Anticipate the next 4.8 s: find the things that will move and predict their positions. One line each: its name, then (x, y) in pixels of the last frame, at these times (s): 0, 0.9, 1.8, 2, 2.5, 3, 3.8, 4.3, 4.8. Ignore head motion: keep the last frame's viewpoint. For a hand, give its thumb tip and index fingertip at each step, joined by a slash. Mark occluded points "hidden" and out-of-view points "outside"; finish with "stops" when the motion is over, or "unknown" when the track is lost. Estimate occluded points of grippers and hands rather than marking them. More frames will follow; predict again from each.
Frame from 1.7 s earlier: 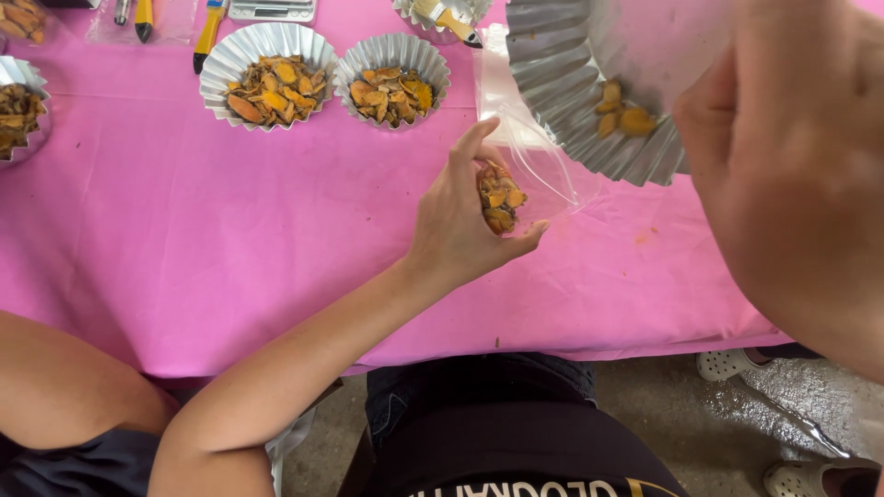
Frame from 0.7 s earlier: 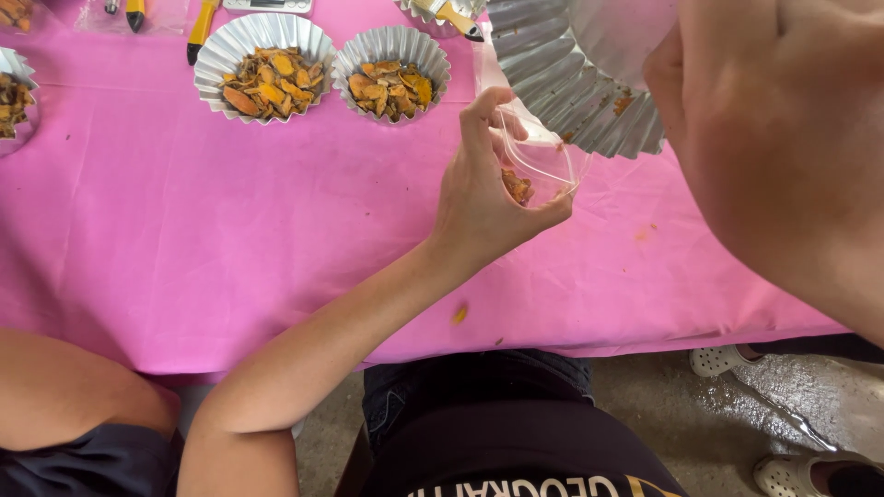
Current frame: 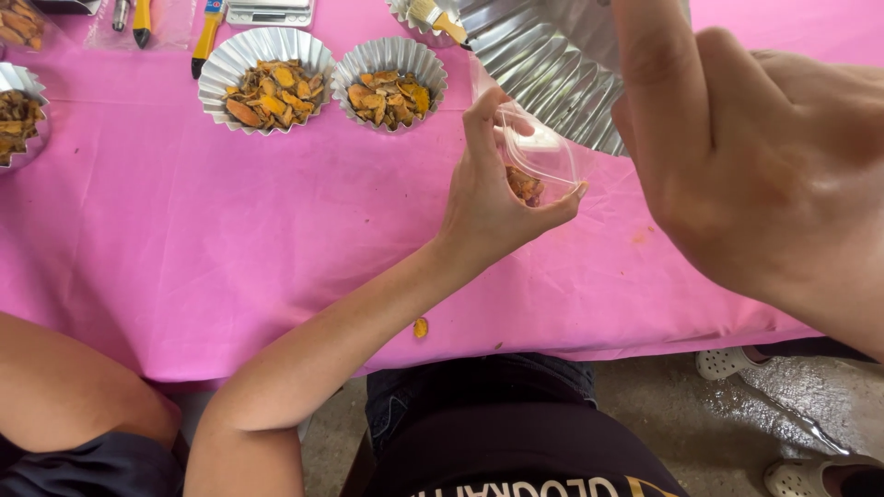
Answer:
fluted metal tin: (566, 48) (725, 139) stops
clear zip bag of turmeric slices: (535, 166) (426, 151) (451, 184) (459, 178) (484, 142) (525, 159) (512, 171) (517, 180) (518, 173)
left hand: (577, 194)/(515, 113) (480, 188)/(414, 77) (495, 225)/(435, 124) (501, 223)/(440, 117) (542, 167)/(454, 68) (505, 110)/(496, 86) (519, 131)/(513, 114) (525, 136)/(521, 136) (503, 118)/(503, 113)
right hand: (693, 33)/(711, 46) (718, 112)/(772, 76) (453, 333)/(449, 345) (493, 319)/(475, 291) (539, 120)/(540, 75) (561, 101)/(555, 104) (532, 121)/(527, 113) (528, 135)/(533, 131) (550, 105)/(538, 104)

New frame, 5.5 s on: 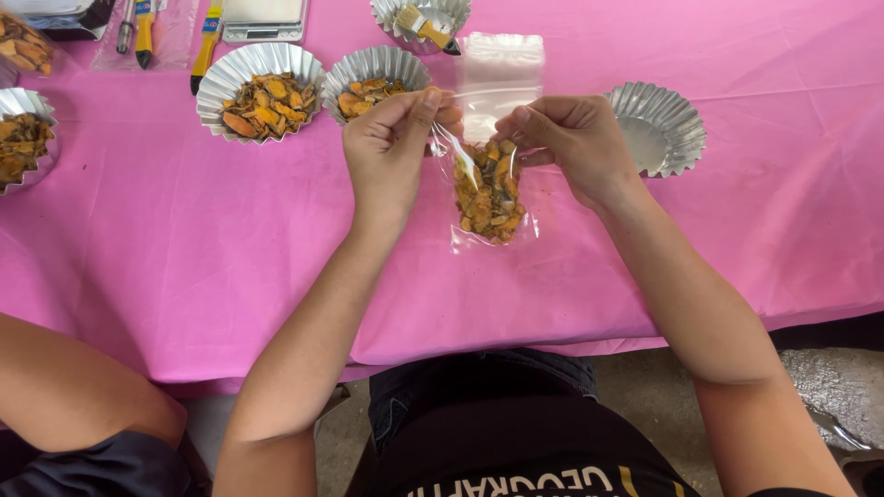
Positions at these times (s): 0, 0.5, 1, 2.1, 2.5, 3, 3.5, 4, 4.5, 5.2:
clear zip bag of turmeric slices: (488, 177) (509, 129) (521, 116) (509, 75) (503, 81) (498, 73) (547, 69) (498, 76) (512, 60) (516, 103)
left hand: (434, 97)/(447, 95) (498, 156)/(491, 105) (485, 140)/(467, 81) (461, 141)/(454, 109) (467, 157)/(452, 154) (486, 168)/(486, 194) (488, 154)/(490, 123) (484, 163)/(477, 171) (481, 179)/(487, 159) (499, 149)/(480, 124)
right hand: (515, 112)/(500, 125) (556, 71)/(534, 75) (564, 65)/(569, 120) (534, 143)/(573, 77) (544, 151)/(579, 89) (542, 146)/(535, 118) (514, 163)/(499, 161) (528, 157)/(524, 111) (552, 132)/(559, 100) (504, 159)/(508, 108)

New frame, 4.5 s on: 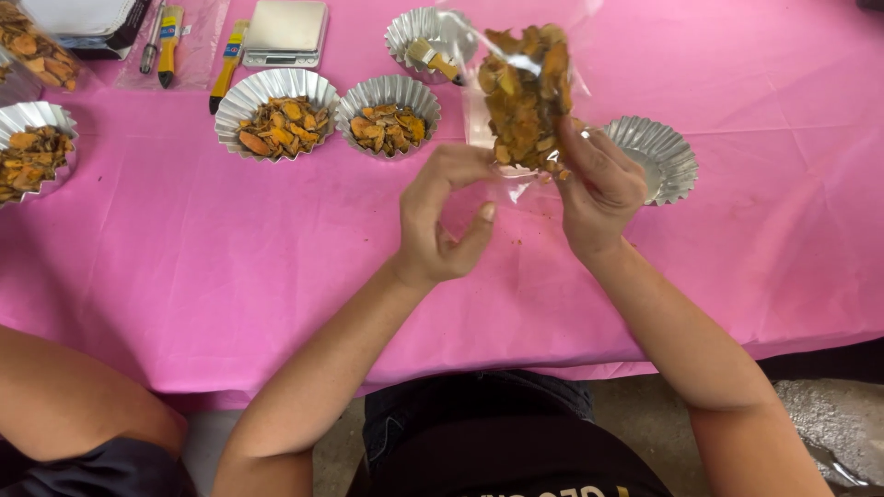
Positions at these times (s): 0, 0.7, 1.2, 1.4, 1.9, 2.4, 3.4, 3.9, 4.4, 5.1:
clear zip bag of turmeric slices: (525, 90) (526, 129) (493, 145) (500, 146) (508, 139) (517, 186) (504, 121) (507, 102) (500, 116) (515, 118)
left hand: (495, 197)/(501, 179) (510, 171)/(493, 147) (493, 161)/(489, 136) (506, 169)/(495, 149) (499, 155)/(493, 122) (531, 195)/(511, 156) (497, 158)/(476, 171) (502, 177)/(481, 141) (509, 163)/(489, 140) (509, 155)/(491, 146)
right hand: (559, 157)/(567, 128) (513, 180)/(517, 133) (508, 178)/(504, 162) (506, 176)/(507, 152) (515, 151)/(518, 141) (541, 124)/(530, 118) (493, 171)/(501, 140) (508, 166)/(510, 134) (510, 154)/(511, 126) (512, 155)/(507, 141)

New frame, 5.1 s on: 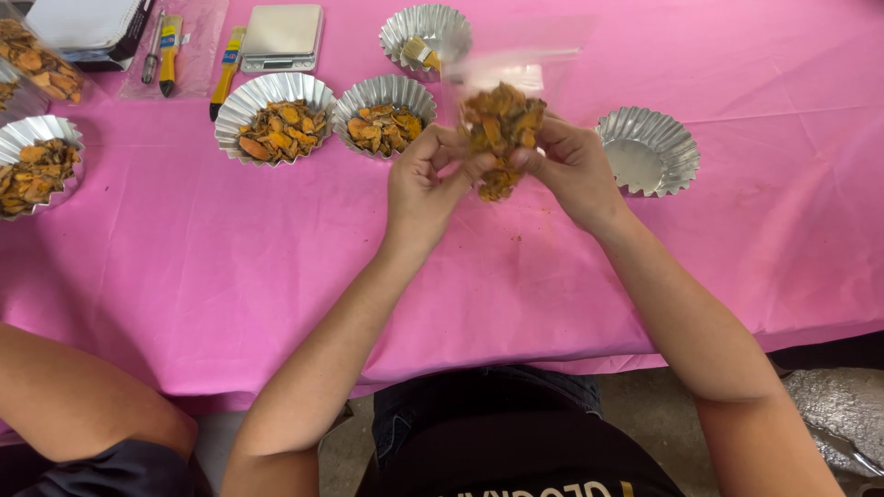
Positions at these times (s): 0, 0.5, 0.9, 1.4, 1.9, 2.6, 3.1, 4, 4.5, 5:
clear zip bag of turmeric slices: (504, 117) (492, 132) (499, 153) (499, 152) (494, 156) (585, 2) (584, 16) (589, 24) (587, 19) (577, 46)
left hand: (498, 155)/(481, 147) (461, 146)/(458, 135) (473, 174)/(471, 159) (464, 153)/(463, 151) (462, 172)/(467, 169) (546, 13)/(548, 8) (539, 44)/(548, 31) (553, 54)/(557, 43) (481, 13)/outside (357, 79)/(351, 77)
right hand: (502, 154)/(498, 140) (522, 134)/(505, 104) (527, 161)/(513, 131) (535, 118)/(527, 118) (523, 151)/(513, 127) outside outside/(610, 4) (612, 46)/(605, 46) (616, 58)/(609, 54) (655, 84)/(658, 36)

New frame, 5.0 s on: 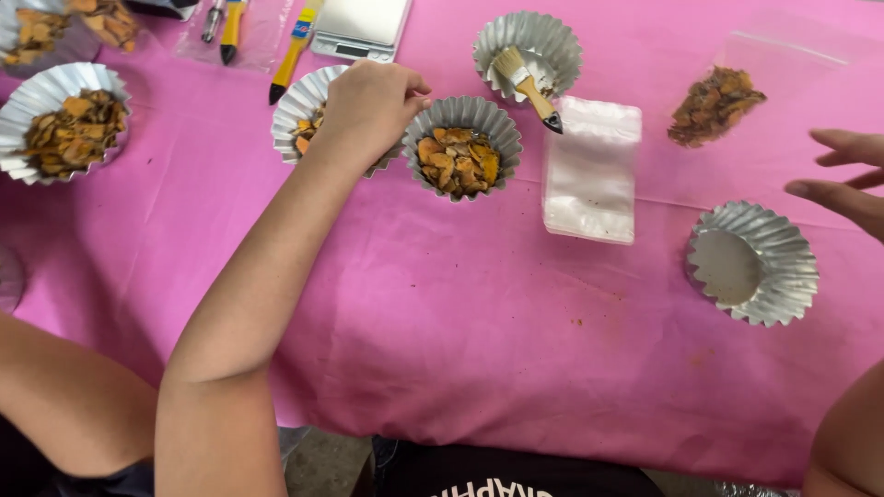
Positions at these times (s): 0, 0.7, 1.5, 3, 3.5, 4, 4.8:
fluted metal tin: (751, 262) (738, 258) (697, 287) (667, 341) stops
fluted metal tin of turmeric slices: (461, 148) (492, 230) (537, 314) (527, 325) (535, 352) stops
yellow-handled brush: (529, 90) (529, 90) (529, 90) hidden hidden (690, 283) (682, 324)
left hand: (437, 101)/(430, 95) (482, 187)/(480, 182) (537, 277)/(542, 268) (482, 289)/(482, 283) (504, 296)/(498, 287) (514, 328)/(524, 321) (537, 335)/(534, 335)
right hand: (789, 189)/(810, 129) (774, 241)/(764, 237) (727, 252)/(711, 253) unknown

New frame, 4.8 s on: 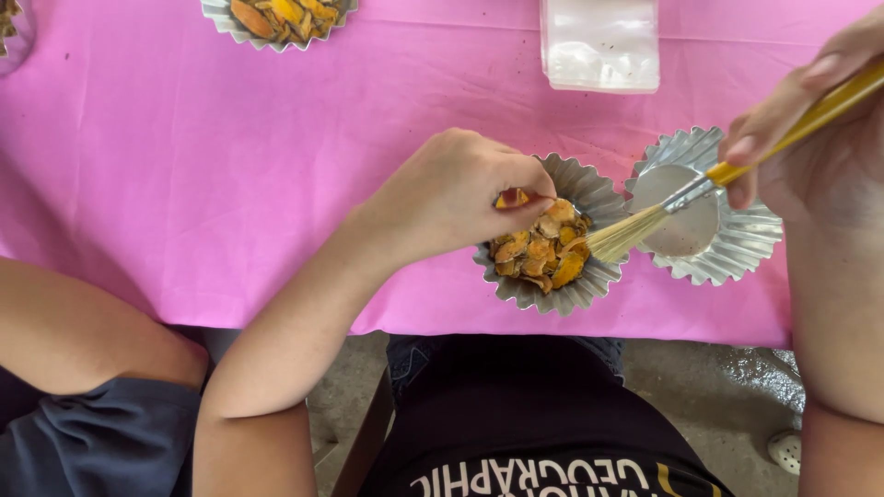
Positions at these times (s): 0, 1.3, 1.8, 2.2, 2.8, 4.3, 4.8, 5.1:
yellow-handled brush: (725, 174) (793, 150) (811, 162) (822, 201) (856, 182) (859, 162) (759, 248) (746, 286)
orange dried turmeric slice: (558, 210) (589, 206) (585, 207) (575, 226) (582, 215) (599, 220) (573, 183) (561, 184)
left hand: (549, 203)/(546, 206) (578, 175)/(562, 205) (585, 210)/(587, 206) (597, 216)/(567, 229) (595, 223)/(581, 215) (582, 209)/(578, 224) (564, 174)/(566, 176) (558, 175)/(561, 180)
right hand: outside/(816, 83) outside (870, 123)/(858, 116) outside outside outside (781, 270)/(830, 308) (863, 355)/(817, 319)

